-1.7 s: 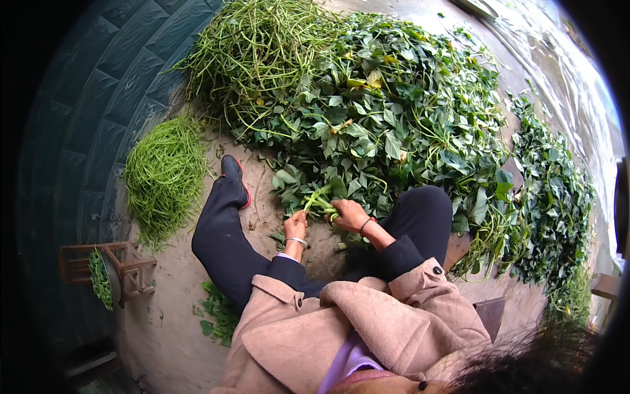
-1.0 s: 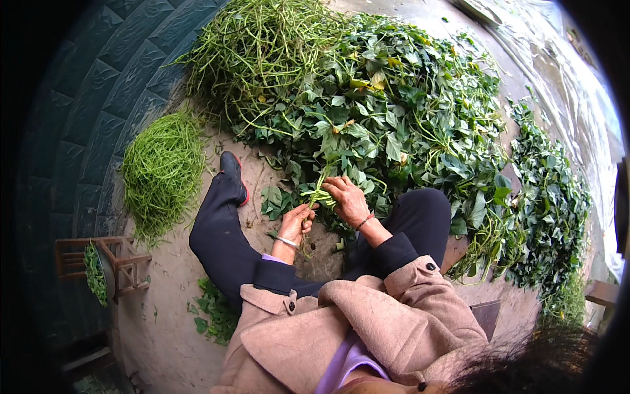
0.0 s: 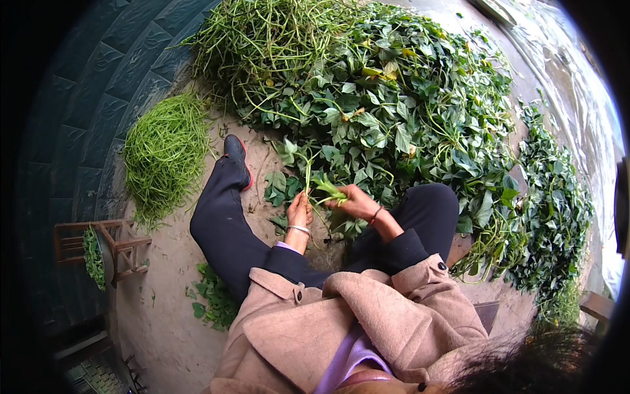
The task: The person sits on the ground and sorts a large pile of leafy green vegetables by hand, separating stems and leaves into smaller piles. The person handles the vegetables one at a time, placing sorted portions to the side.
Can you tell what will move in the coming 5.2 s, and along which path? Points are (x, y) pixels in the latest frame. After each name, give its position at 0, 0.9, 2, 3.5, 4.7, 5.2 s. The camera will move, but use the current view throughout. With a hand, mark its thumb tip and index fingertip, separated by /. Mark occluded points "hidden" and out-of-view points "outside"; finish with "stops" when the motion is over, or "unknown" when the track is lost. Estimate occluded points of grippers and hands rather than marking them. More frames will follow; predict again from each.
bunch of leafy green stalks: (334, 192) (338, 184) (329, 193) (349, 172) (379, 157) (376, 158)
long green vine stem: (307, 200) (310, 237) (306, 244) (319, 252) (242, 253) (142, 8)
left hand: (304, 194)/(310, 191) (313, 198)/(320, 202) (306, 187)/(310, 192) (309, 195)/(315, 195) (230, 181)/(239, 183) unknown
right hand: (329, 205)/(326, 201) (346, 184)/(336, 165) (341, 197)/(338, 192) (336, 182)/(339, 186) (368, 159)/(370, 157) (366, 160)/(366, 159)

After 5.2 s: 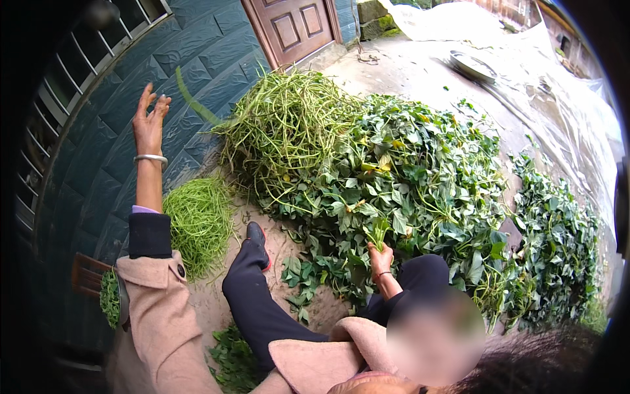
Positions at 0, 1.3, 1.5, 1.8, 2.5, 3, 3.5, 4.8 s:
bunch of leafy green stalks: (378, 240) (373, 249) (368, 253) (364, 259) (355, 256) (353, 259) (368, 261) (305, 265)
small leafy vine tip: hidden (232, 258) (205, 306) hidden hidden hidden hidden hidden
left hand: (162, 97)/(155, 87) (230, 260)/(234, 250) (205, 311)/(208, 306) (207, 359)/(205, 358) (347, 273)/(344, 261) (339, 289)/(345, 280) (358, 280)/(366, 285) (308, 264)/(309, 267)
right hand: (369, 243)/(370, 242) (363, 253)/(362, 256) (358, 257)/(357, 261) (353, 262)/(353, 266) (350, 258)/(344, 266) (345, 258)/(342, 264) (361, 254)/(357, 255) (338, 292)/(322, 277)

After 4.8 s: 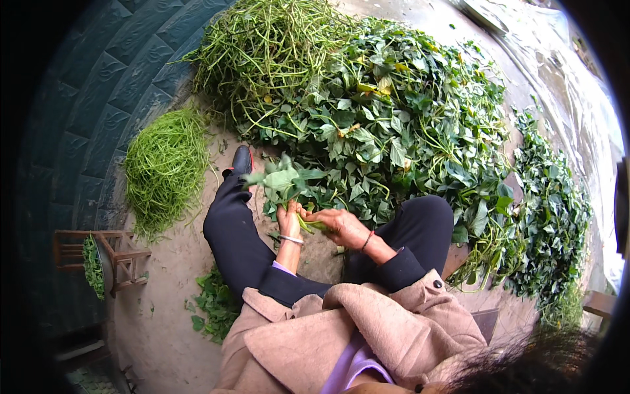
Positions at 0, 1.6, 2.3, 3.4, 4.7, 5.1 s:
bunch of leafy green stalks: (290, 200) (306, 204) (315, 205) stops
left hand: (293, 199)/(294, 202) (306, 209)/(301, 199) (320, 212)/(311, 193) (324, 219)/(325, 201) (309, 199)/(310, 211) (312, 198)/(313, 212)
right hand: (328, 232)/(310, 216) (316, 219)/(317, 213) (331, 203)/(328, 204) (326, 213)/(325, 206) (346, 188)/(344, 189) (332, 200)/(334, 196)

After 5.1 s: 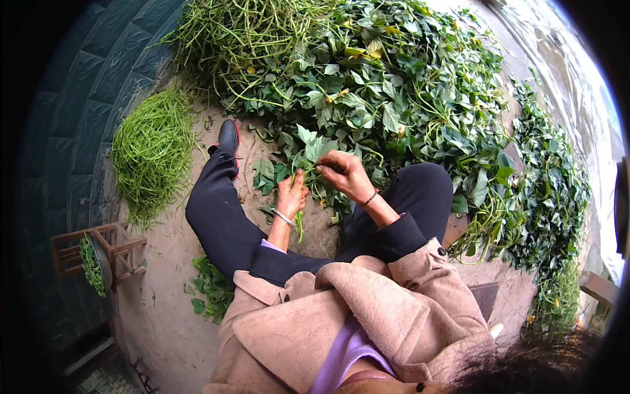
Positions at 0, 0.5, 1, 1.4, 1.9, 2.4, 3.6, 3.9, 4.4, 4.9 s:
left hand: (300, 169)/(302, 183) (299, 168)/(300, 189) (309, 174)/(309, 191) (306, 174)/(305, 192) (299, 170)/(300, 177) (300, 168)/(301, 174) (304, 167)/(307, 171) (301, 168)/(301, 170) (292, 169)/(294, 169) (304, 172)/(302, 169)
right hand: (321, 169)/(322, 165) (317, 176)/(320, 172) (318, 180)/(318, 173) (319, 182)/(321, 177) (316, 181)/(317, 175) (339, 155)/(337, 153) (327, 164)/(326, 163) (323, 171)/(327, 164) (329, 166)/(330, 161) (328, 162)/(329, 157)

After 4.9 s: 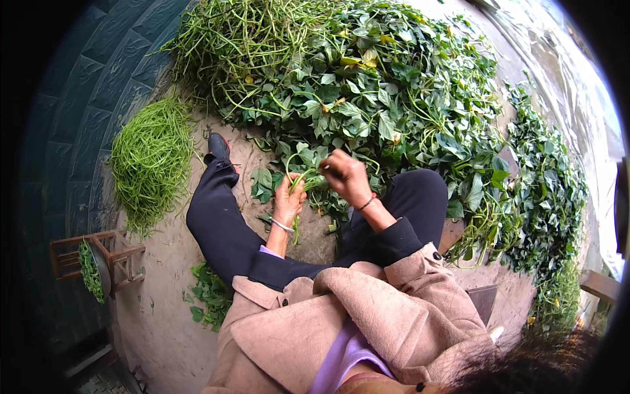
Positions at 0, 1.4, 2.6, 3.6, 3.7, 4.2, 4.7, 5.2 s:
bunch of leafy green stalks: (299, 181) (304, 189) (308, 195) (307, 192) (308, 193) (301, 187) stops
broad green leaf: hidden hidden hidden (333, 214) (333, 214) (330, 205) (348, 126) hidden
left hand: (302, 180)/(300, 177) (307, 183)/(313, 187) (316, 193)/(318, 201) (312, 194)/(321, 190) (314, 196)/(322, 192) (302, 185)/(313, 183) (296, 182)/(306, 175) (299, 182)/(308, 177)
right hand: (326, 170)/(327, 166) (316, 183)/(312, 173) (323, 179)/(321, 176) (326, 181)/(317, 173) (326, 185)/(314, 174) (327, 179)/(325, 174) (358, 134)/(368, 119) (324, 178)/(324, 171)

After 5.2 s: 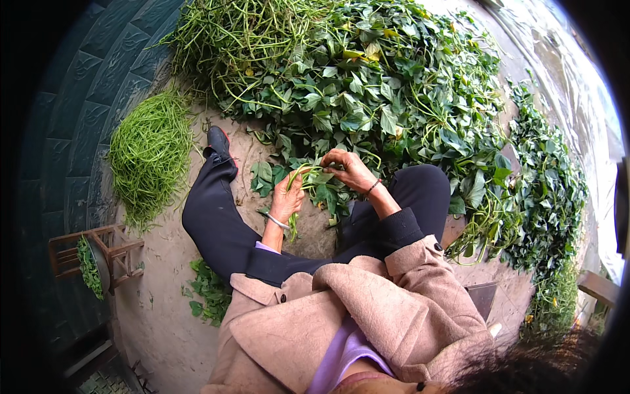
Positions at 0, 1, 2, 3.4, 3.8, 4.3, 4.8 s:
bunch of leafy green stalks: (298, 177) (290, 178) (284, 174) (287, 170) (290, 170) (292, 170) (295, 172)
left hand: (300, 175)/(309, 171) (286, 171)/(292, 165) (286, 171)/(280, 160) (287, 170)/(280, 160) (291, 171)/(283, 160) (289, 170)/(287, 158) (294, 171)/(292, 160)
right hand: (325, 171)/(325, 165) (316, 174)/(317, 168) (320, 168)/(321, 158) (312, 187)/(312, 180) (318, 170)/(316, 168) (315, 169)/(313, 163) (317, 175)/(316, 167)

